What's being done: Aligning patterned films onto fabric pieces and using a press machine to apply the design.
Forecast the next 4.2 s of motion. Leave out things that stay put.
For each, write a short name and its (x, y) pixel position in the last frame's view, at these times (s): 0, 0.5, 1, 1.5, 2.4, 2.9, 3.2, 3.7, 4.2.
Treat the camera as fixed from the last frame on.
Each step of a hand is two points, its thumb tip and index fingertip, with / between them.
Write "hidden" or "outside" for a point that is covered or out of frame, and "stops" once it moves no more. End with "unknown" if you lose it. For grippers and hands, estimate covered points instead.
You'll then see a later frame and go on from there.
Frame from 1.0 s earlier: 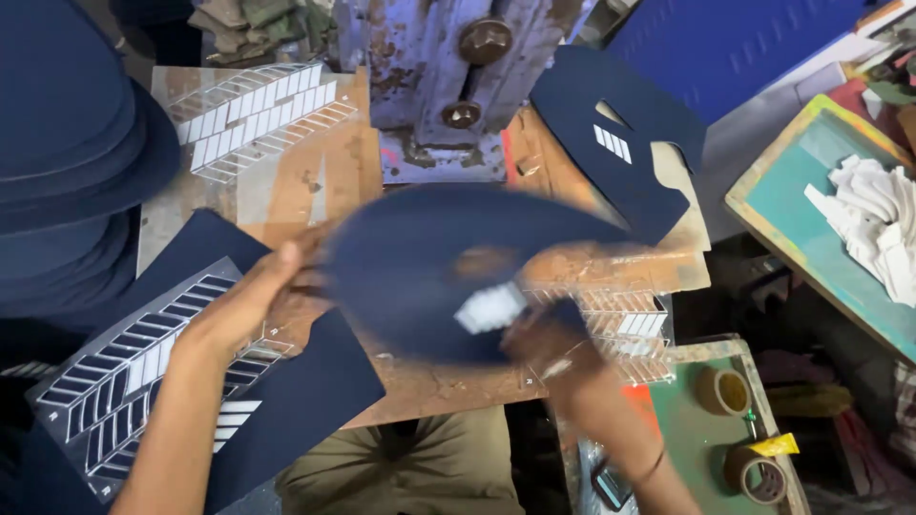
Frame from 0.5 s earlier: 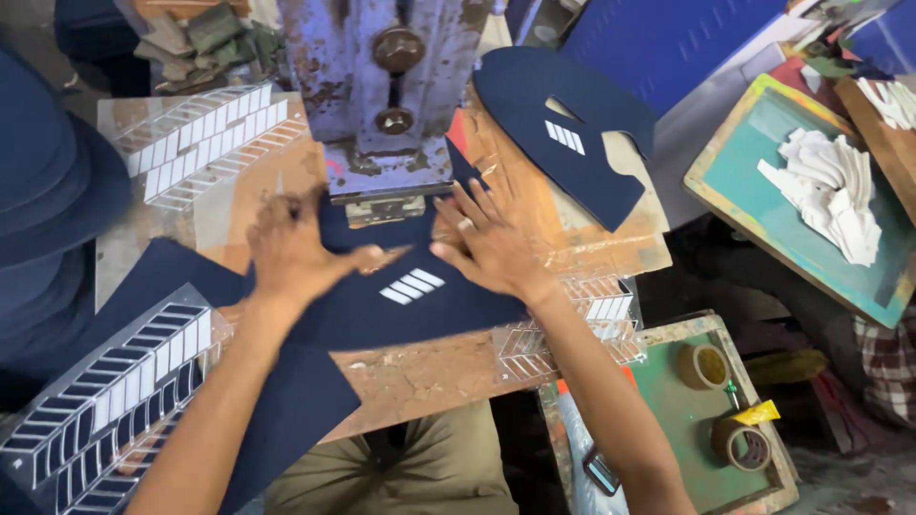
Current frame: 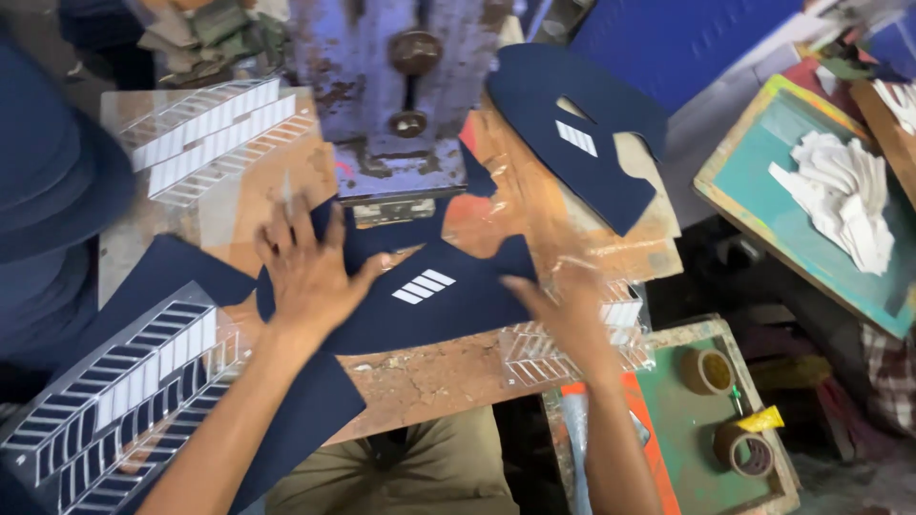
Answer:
navy fabric shoe upper: (401, 276) (354, 286) stops
clear chevron-patterned film: (572, 340) (555, 346) (357, 257) (347, 246) (344, 246) (340, 237) stops
navy fabric shoe upper: (179, 393) (179, 393) (179, 393) (179, 393) (179, 393) (179, 393) (144, 440) (297, 389) (243, 362)
clear chevron-patterned film: (126, 401) (126, 401) (126, 401) (126, 401) (126, 401) (126, 401) (145, 408) (315, 362) (435, 405)
left hand: (386, 264)/(335, 209) (382, 324)/(355, 262) (383, 326)/(360, 270) (378, 307)/(335, 243) (376, 311)/(333, 248) (348, 323)/(323, 253) (118, 392)/(56, 374) (294, 303)/(309, 320) (297, 323)/(303, 308)
right hand: (516, 278)/(547, 232) (598, 341)/(609, 326) (425, 228)/(435, 204) (428, 226)/(434, 205) (425, 224)/(430, 204) (442, 240)/(449, 221) (473, 311)/(478, 287) (377, 313)/(385, 260) (514, 363)/(508, 366)

